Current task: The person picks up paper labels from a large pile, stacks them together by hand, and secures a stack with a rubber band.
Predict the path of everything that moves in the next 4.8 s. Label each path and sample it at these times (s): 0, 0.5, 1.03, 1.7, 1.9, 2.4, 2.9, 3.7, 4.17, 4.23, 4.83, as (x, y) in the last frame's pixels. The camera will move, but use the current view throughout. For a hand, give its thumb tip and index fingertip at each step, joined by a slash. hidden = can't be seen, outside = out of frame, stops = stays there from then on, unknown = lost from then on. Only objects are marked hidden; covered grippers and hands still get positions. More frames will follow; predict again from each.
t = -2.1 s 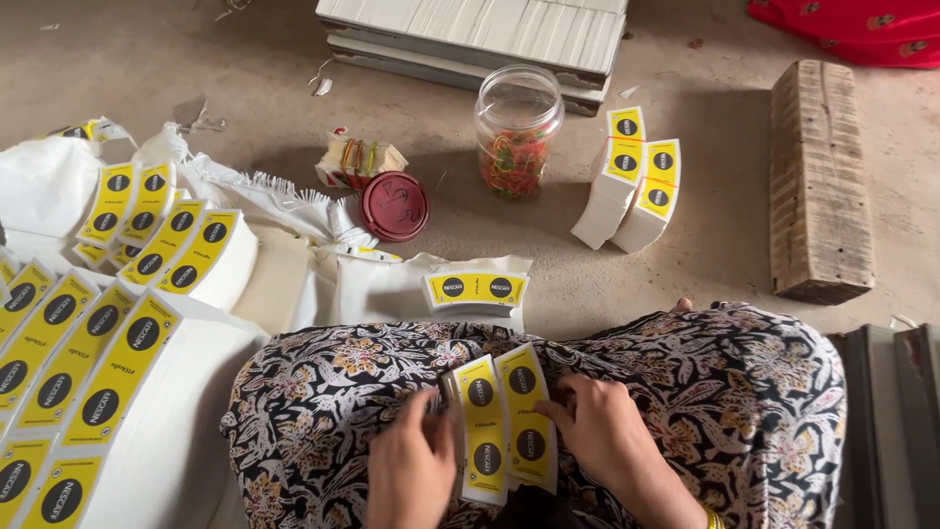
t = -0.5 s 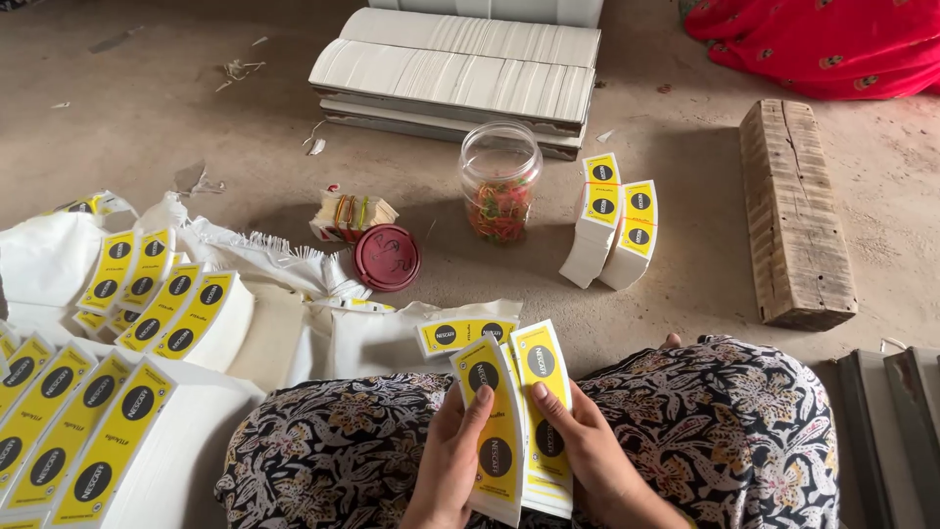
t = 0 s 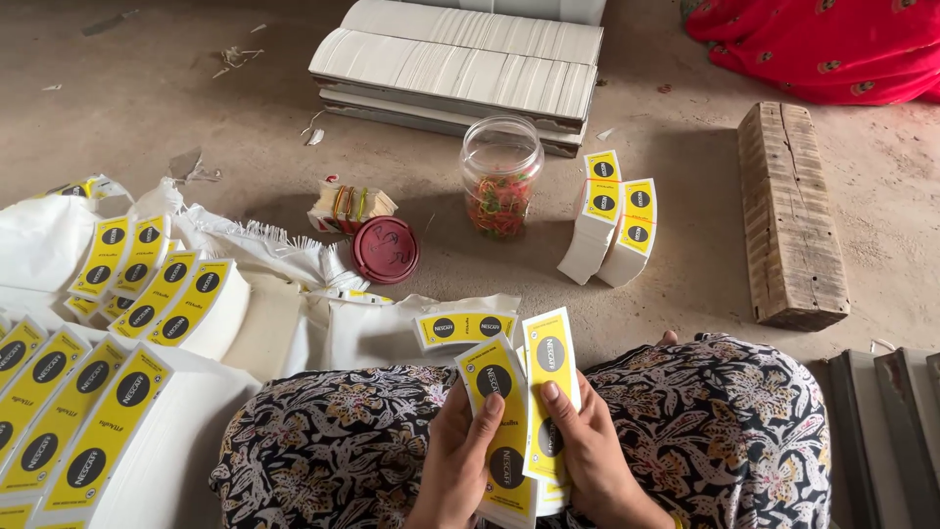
stack of yellow Nescafe labels: (517, 419) (504, 442) (509, 433) (513, 439) (515, 436) (515, 432) (517, 435) (507, 431) (515, 433) (512, 434) (489, 424)
left hand: (493, 400)/(500, 373) (477, 409)/(481, 405) (500, 407)/(485, 392) (488, 404)/(489, 393) (487, 403)/(477, 399) (486, 410)/(473, 399) (486, 410)/(482, 392) (484, 414)/(486, 394) (489, 430)/(477, 397) (485, 427)/(476, 400) (405, 462)/(403, 426)
right hand: (549, 388)/(532, 374) (526, 421)/(521, 396) (522, 411)/(528, 393) (542, 392)/(527, 387) (540, 389)/(524, 385) (531, 385)/(525, 390) (532, 389)/(538, 393) (528, 397)/(522, 378) (529, 404)/(531, 370) (529, 403)/(527, 373) (567, 372)/(551, 360)

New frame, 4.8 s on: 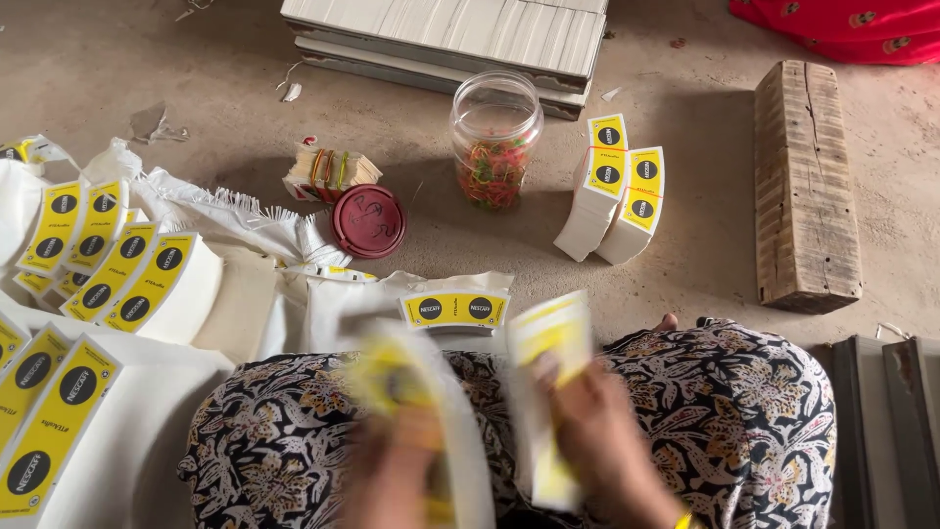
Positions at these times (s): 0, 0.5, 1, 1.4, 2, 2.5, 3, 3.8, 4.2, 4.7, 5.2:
stack of yellow Nescafe labels: (477, 419) (495, 427) (484, 433) outside outside outside outside outside outside outside outside
left hand: (386, 465)/(385, 421) (482, 428)/(475, 410) (488, 428)/(433, 373) outside outside outside/(136, 510) (262, 484)/(246, 446) (229, 502)/(210, 457) outside/(158, 495) (232, 514)/(212, 462) (235, 502)/(226, 459)
right hand: (562, 362)/(545, 346) (489, 405)/(485, 367) (479, 464)/(469, 394) outside/(305, 489) outside/(253, 498) outside/(269, 490) (366, 449)/(299, 431) outside/(270, 479) outside/(266, 489) outside/(288, 492) outside/(306, 483)

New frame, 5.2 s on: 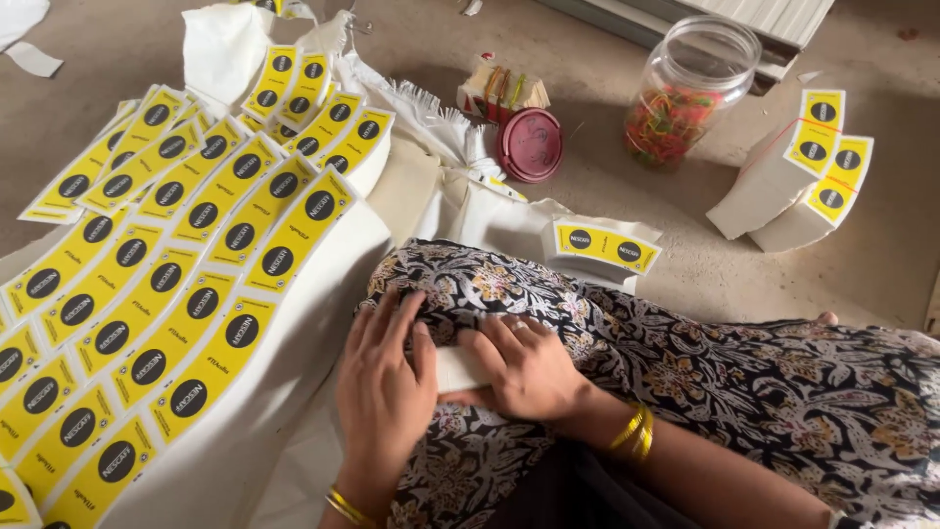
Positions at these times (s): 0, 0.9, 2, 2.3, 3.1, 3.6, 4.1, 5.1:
stack of yellow Nescafe labels: (455, 369) (492, 305) (607, 230) (617, 223) (606, 232) (605, 235) (644, 225) (644, 225)
left hand: (419, 321)/(414, 287) (448, 305)/(444, 283) (577, 214)/(557, 196) (601, 241)/(597, 183) (576, 241)/(599, 196) (575, 219)/(585, 213) (586, 215)/(593, 152) (495, 200)/(501, 187)
right hand: (445, 397)/(469, 331) (529, 291)/(533, 263) (638, 243)/(647, 230) (627, 260)/(648, 193) (619, 268)/(630, 217) (629, 269)/(631, 216) (760, 216)/(832, 140) outside

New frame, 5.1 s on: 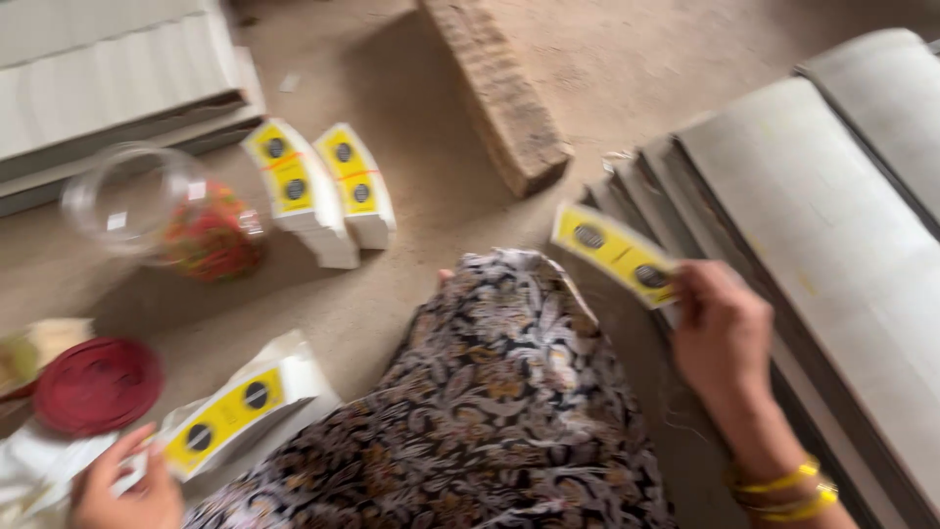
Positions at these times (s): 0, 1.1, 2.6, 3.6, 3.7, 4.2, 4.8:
stack of yellow Nescafe labels: (232, 423) (232, 423) (232, 423) (232, 423) (232, 423) (273, 395) (304, 390)
thick stack of yellow Nescafe labels: (247, 438) (247, 438) (247, 438) (247, 438) (247, 438) (262, 421) (290, 396)
single yellow Nescafe label: (617, 254) (243, 424) (266, 403) (266, 403) (266, 403) hidden hidden
yellow rubber band: hidden hidden (186, 166) (209, 373) (186, 378) (164, 414) hidden
left hand: (153, 448)/(148, 431) (207, 432)/(177, 419) (176, 170)/(170, 161) (105, 474)/(137, 484) (74, 496)/(97, 457) (242, 407)/(189, 369) (282, 412)/(260, 403)
right hand: (677, 288)/(668, 276) (273, 373)/(261, 352) (266, 325)/(258, 321) (291, 328)/(280, 315) (279, 353)/(266, 332) (297, 401)/(246, 335) (318, 392)/(310, 363)

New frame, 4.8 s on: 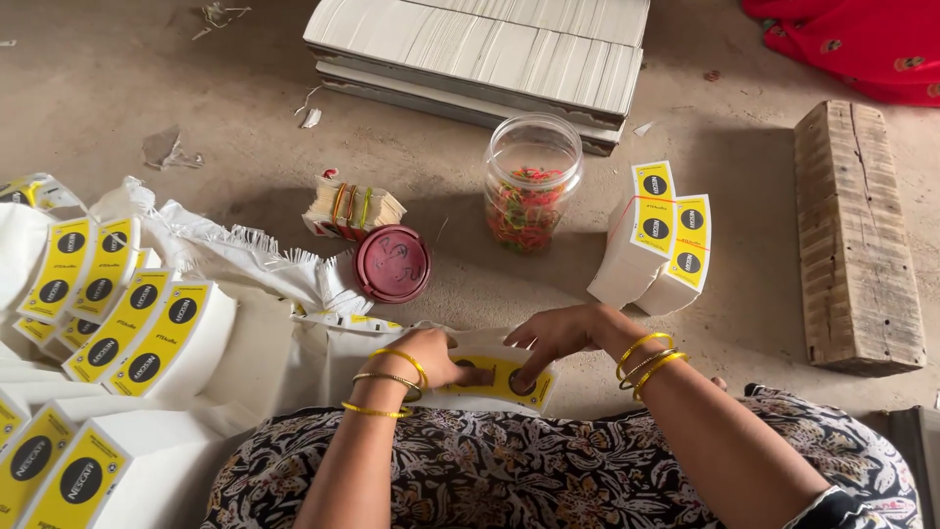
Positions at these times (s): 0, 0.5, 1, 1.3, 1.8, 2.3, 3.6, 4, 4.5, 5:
stack of yellow Nescafe labels: (495, 375) (497, 394) (506, 398) (505, 384) outside outside outside outside outside outside
thick stack of yellow Nescafe labels: (495, 375) (497, 389) (506, 387) (506, 373) outside outside outside outside outside outside
yellow rubber band: hidden hidden hidden (441, 348) outside outside outside outside outside outside
left hand: (487, 385)/(459, 359) (480, 417)/(466, 361) (478, 428)/(490, 342) (485, 437)/(485, 323) outside outside outside outside outside outside
right hand: (523, 390)/(508, 355) (526, 423)/(514, 366) (539, 442)/(507, 356) (532, 444)/(509, 320) outside outside outside outside/(323, 506) outside/(344, 478) outside/(294, 523)

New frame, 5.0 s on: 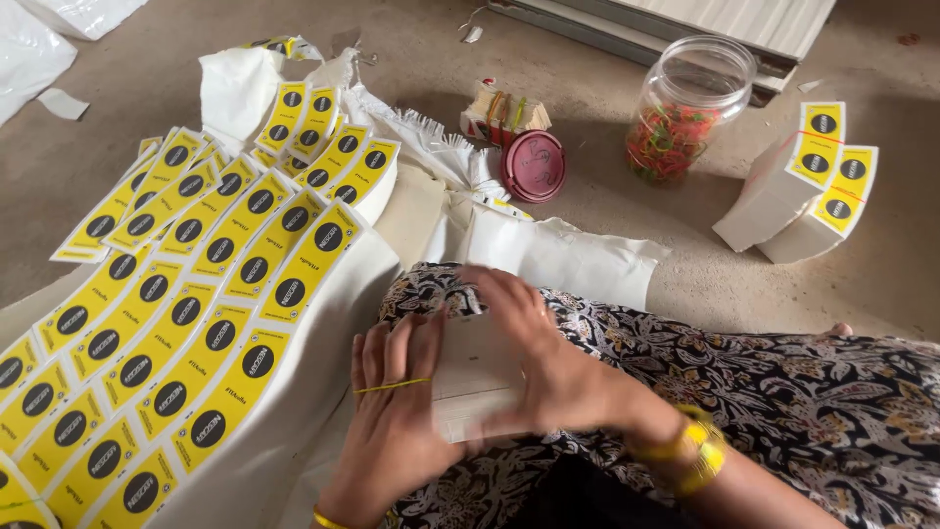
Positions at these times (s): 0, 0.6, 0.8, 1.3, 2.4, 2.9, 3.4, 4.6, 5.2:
stack of yellow Nescafe labels: (473, 376) (449, 379) (458, 367) (442, 374) hidden hidden (655, 366) (571, 380) (601, 375)
thick stack of yellow Nescafe labels: (473, 364) (449, 368) (457, 355) (438, 362) hidden hidden (634, 366) (571, 372) (601, 375)
yellow rubber band: (392, 385) (359, 383) (383, 368) (275, 408) (487, 356) hidden hidden (584, 387) (606, 382)
left hand: (478, 425)/(430, 307) (419, 427)/(405, 309) (436, 421)/(425, 300) (331, 428)/(339, 346) (496, 363)/(515, 380) (508, 338)/(526, 349) (472, 309)/(525, 305) (586, 438)/(592, 417) (512, 390)/(510, 361)
right hand: (479, 424)/(470, 283) (491, 424)/(467, 299) (496, 423)/(470, 291) (475, 426)/(451, 295) unknown

